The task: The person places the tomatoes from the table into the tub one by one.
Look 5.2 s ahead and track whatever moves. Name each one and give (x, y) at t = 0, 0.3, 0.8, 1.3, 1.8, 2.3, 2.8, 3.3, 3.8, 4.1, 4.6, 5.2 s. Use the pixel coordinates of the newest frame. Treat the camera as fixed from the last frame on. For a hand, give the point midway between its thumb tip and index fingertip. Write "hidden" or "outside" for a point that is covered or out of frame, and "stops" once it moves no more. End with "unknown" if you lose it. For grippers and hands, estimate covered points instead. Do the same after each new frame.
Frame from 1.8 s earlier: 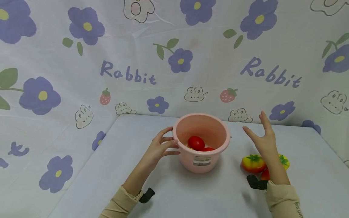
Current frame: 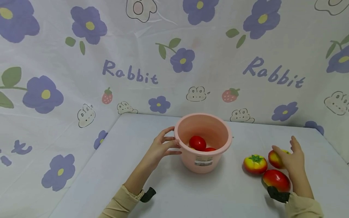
red and yellow tomato with green stem: (278, 159) (276, 151) (268, 138) (253, 126) (236, 117) (218, 115) (201, 117) (189, 120) (202, 142) stops
right hand: (278, 138) (275, 130) (267, 117) (252, 106) (234, 97) (215, 96) (198, 98) (185, 101) (183, 103) (187, 104) (198, 104) (214, 106)

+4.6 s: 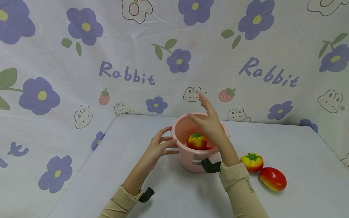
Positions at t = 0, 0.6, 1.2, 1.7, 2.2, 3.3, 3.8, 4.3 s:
red and yellow tomato with green stem: (252, 162) (252, 162) (252, 162) (252, 162) (252, 162) (253, 156) (252, 155) (250, 153)
right hand: (194, 104) (210, 106) (227, 113) (237, 119) unknown

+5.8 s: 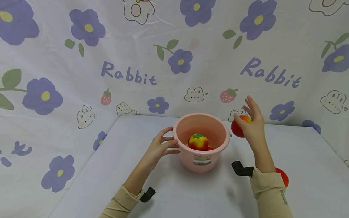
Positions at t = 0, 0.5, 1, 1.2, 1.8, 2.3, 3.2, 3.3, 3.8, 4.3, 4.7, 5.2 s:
red and yellow tomato with green stem: (241, 127) (228, 117) (213, 113) (207, 113) (191, 114) (186, 117) (186, 137) stops
right hand: (238, 106) (224, 97) (210, 94) (203, 93) (188, 95) (182, 98) (197, 100) (200, 101) (216, 107) (230, 115) (244, 123) (263, 133)

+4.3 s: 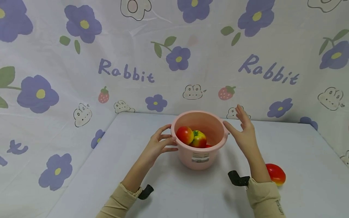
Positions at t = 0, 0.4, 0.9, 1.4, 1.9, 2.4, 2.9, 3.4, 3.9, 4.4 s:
oval red mango-like tomato: (276, 174) (276, 174) (276, 174) (276, 174) (271, 176) (270, 175) (267, 167) (264, 157) (256, 141) (243, 124)
right hand: (229, 113) (242, 121) (260, 130) (269, 142) (267, 147) (269, 147) (268, 140) (264, 131) (257, 116) (243, 100)

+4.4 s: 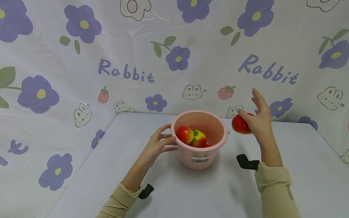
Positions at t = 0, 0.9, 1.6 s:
oval red mango-like tomato: (243, 124) (209, 109) (196, 119)
right hand: (243, 100) (209, 86) (195, 80)

